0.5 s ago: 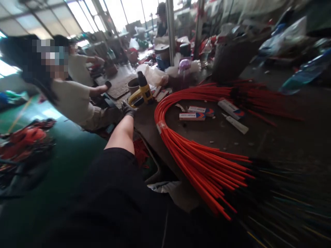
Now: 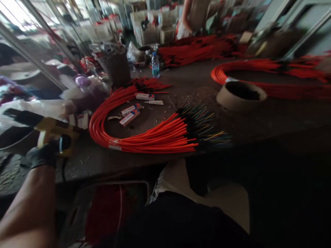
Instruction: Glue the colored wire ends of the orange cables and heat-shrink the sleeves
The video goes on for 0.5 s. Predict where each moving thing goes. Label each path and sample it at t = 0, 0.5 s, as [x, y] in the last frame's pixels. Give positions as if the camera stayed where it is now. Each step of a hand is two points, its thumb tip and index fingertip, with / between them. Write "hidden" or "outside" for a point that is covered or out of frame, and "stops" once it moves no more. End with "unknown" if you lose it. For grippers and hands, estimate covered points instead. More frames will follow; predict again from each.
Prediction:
yellow heat gun: [53, 131] [182, 122]
left hand: [70, 139]/[68, 139] [165, 141]/[175, 144]

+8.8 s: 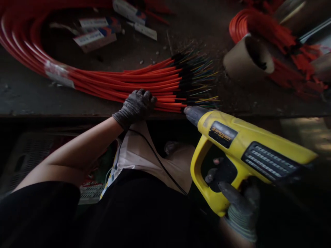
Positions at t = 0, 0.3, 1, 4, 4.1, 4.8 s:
yellow heat gun: [239, 152] [248, 154] [237, 158] hidden [240, 122] [244, 126]
right hand: [214, 177]/[221, 162] [222, 177]/[230, 166] [215, 180]/[219, 167] unknown

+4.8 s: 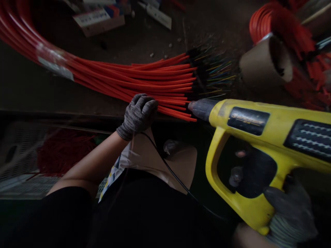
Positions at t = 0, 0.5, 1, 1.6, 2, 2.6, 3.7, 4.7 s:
yellow heat gun: [266, 145] [278, 148] [272, 139] [285, 139] [276, 131] [265, 125] [274, 126] [266, 118]
left hand: [155, 108]/[156, 102] [170, 117]/[171, 101] [170, 117]/[171, 103] [169, 118]/[166, 101] [168, 118]/[167, 102] [149, 105]/[141, 80] [173, 120]/[171, 97] [148, 94]/[139, 67]
right hand: [257, 180]/[271, 178] [268, 179]/[273, 173] [265, 173]/[268, 147] [286, 173]/[273, 143] [276, 167]/[266, 134] [264, 162]/[258, 131] [266, 161]/[264, 132] [255, 157]/[260, 127]

